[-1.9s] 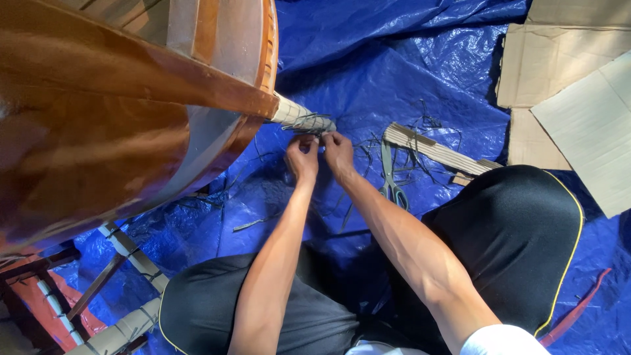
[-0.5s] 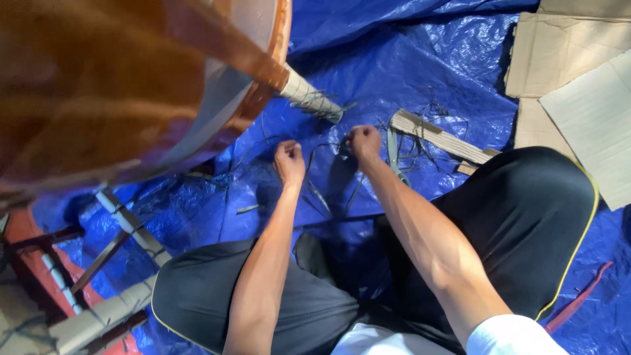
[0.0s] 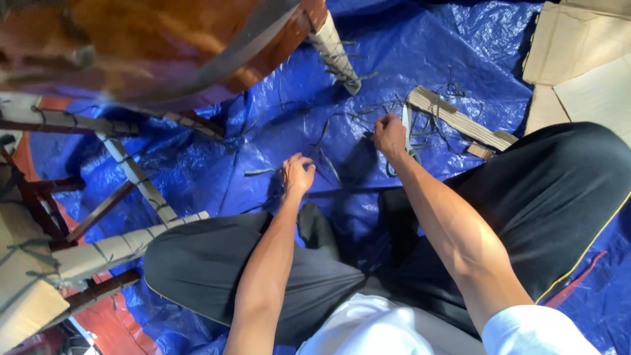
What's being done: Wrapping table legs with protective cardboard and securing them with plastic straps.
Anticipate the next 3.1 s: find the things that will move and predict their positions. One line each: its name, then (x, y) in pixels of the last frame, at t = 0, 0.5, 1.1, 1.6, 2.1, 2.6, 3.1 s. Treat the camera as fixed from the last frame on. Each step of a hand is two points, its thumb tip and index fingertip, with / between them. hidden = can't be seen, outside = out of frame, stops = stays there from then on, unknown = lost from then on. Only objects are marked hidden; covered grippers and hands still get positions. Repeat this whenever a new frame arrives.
dark grey plastic strap: (322, 150) (324, 186) (330, 158) (304, 128) (308, 128) (316, 111) (342, 194)
left hand: (311, 166)/(310, 161) (312, 176)/(312, 170) (298, 174)/(296, 173) (255, 129)/(251, 123) (277, 160)/(270, 137) (271, 153)/(265, 140) (246, 167)/(239, 157)
right hand: (378, 123)/(377, 127) (335, 194)/(334, 188) (404, 164)/(420, 155) (401, 149)/(413, 139) (344, 138)/(334, 132) (410, 86)/(404, 104) (497, 60)/(501, 92)

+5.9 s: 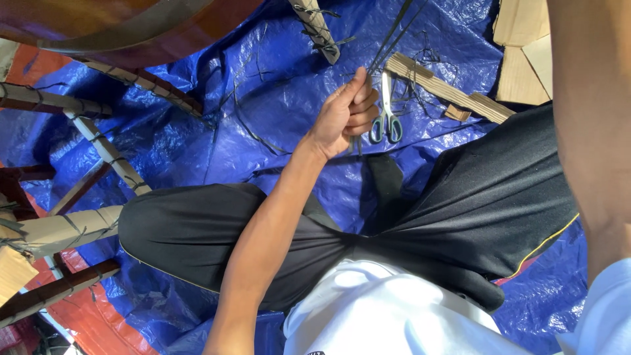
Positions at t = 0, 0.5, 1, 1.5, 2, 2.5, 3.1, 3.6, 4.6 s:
scissors with dark teal handles: (385, 112) (385, 112) (385, 112) (385, 112) (385, 112) (385, 112) (374, 100) (368, 102) (373, 121)
dark grey plastic strap: (384, 47) (377, 44) (373, 40) (372, 42) (372, 48) (309, 67) (291, 63) (285, 56) (316, 110)
left hand: (358, 69)/(353, 102) (350, 72)/(339, 104) (344, 72)/(335, 102) (342, 80)/(334, 106) (346, 88)/(336, 114) (279, 92)/(274, 114) (270, 92)/(252, 110) (264, 83)/(242, 99) (292, 127)/(259, 134)

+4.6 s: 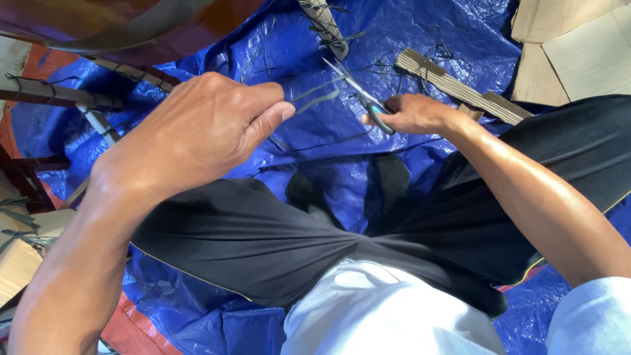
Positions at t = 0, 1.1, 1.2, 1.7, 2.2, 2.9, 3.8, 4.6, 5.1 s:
scissors with dark teal handles: (363, 97) (411, 68) (413, 66) (402, 65) (397, 74) stops
dark grey plastic strap: (315, 95) (328, 77) (321, 69) (317, 112) (325, 110) (271, 50) (233, 54) (233, 33) (230, 26)
left hand: (290, 112)/(258, 120) (296, 82)/(283, 92) (293, 77)/(281, 88) (297, 125)/(287, 125) (301, 112)/(289, 108) (161, 35)/(183, 73) outside/(102, 26) (104, 5)/(125, 28) (81, 3)/(108, 23)
right hand: (365, 121)/(392, 126) (414, 90)/(437, 91) (417, 91)/(439, 94) (416, 107)/(422, 91) (371, 136)/(368, 128) (372, 47)/(377, 68) (326, 81)/(332, 103) (349, 41)/(358, 67) (348, 39)/(358, 65)

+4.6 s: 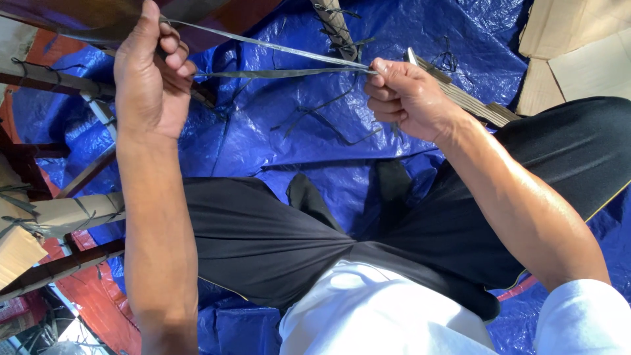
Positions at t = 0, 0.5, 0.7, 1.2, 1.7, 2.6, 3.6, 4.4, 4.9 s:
scissors with dark teal handles: (412, 59) (412, 59) (412, 59) (412, 59) (413, 87) (414, 77) (356, 123) (378, 91) (400, 115)
dark grey plastic strap: (268, 46) (266, 39) (271, 37) (281, 86) (304, 119) (301, 118) (303, 129) (320, 140) (320, 119)
left hand: (145, 10)/(161, 33) (123, 7)/(145, 28) (116, 2)/(140, 14) (164, 34)/(193, 33) (264, 64)/(272, 60) (276, 66)/(280, 68) (297, 83)/(294, 86) (324, 99)/(323, 99) (306, 91)/(308, 83)
right hand: (379, 61)/(386, 87) (378, 59)/(386, 85) (380, 57)/(386, 85) (373, 110)/(377, 129) (413, 104)/(426, 99) (412, 97)/(415, 109) (407, 140)/(378, 172) (376, 112)/(384, 121) (350, 133)/(350, 113)

